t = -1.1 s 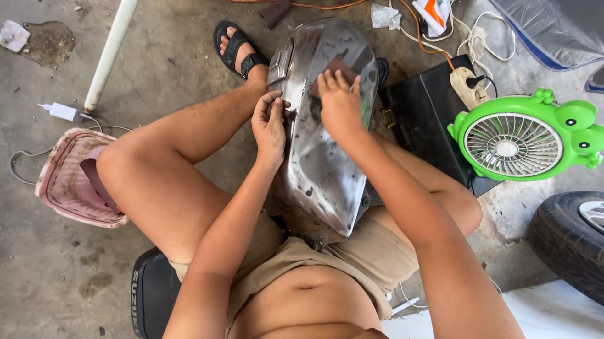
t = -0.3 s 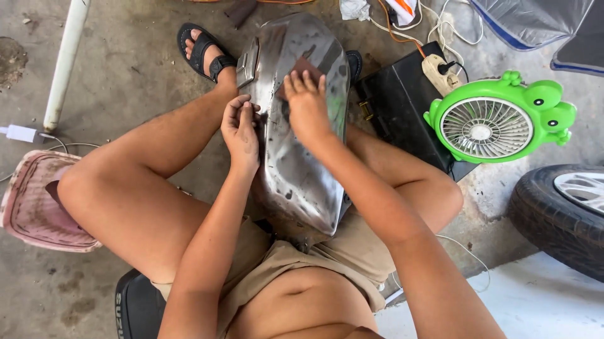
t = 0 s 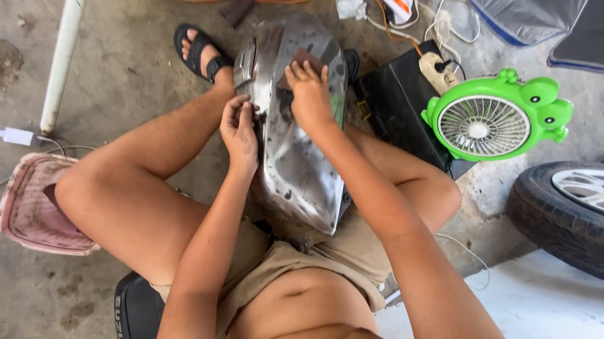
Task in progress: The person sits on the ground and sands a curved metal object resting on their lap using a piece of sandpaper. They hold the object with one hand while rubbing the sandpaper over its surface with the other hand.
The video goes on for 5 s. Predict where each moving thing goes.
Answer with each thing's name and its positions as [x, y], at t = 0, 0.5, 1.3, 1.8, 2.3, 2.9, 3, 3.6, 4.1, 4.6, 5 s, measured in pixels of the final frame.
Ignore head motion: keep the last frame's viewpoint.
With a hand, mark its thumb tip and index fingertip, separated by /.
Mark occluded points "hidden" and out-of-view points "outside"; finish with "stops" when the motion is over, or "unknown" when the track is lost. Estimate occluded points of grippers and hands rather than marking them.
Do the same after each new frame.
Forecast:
brown sandpaper piece: [302, 69] [299, 76] [296, 72] [297, 79] [300, 78] [296, 107] [294, 101] [294, 77] [291, 74] [293, 83] [296, 104]
right hand: [300, 95]/[290, 67] [294, 109]/[282, 80] [298, 96]/[281, 72] [299, 103]/[281, 81] [301, 103]/[284, 82] [297, 131]/[281, 109] [296, 124]/[280, 103] [292, 99]/[276, 77] [291, 98]/[275, 75] [293, 106]/[277, 84] [296, 129]/[281, 107]

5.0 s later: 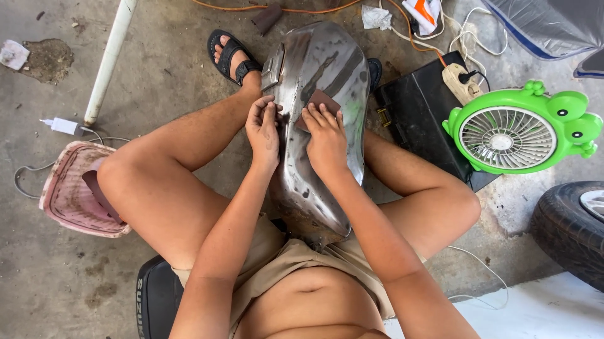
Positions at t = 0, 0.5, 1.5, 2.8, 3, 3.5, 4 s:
brown sandpaper piece: [319, 108] [319, 105] [321, 100] [336, 59] [314, 92] [315, 100] [310, 137]
right hand: [318, 132]/[304, 111] [320, 132]/[306, 107] [315, 125]/[308, 97] [330, 78]/[326, 54] [311, 117]/[297, 92] [318, 123]/[300, 102] [313, 164]/[294, 140]

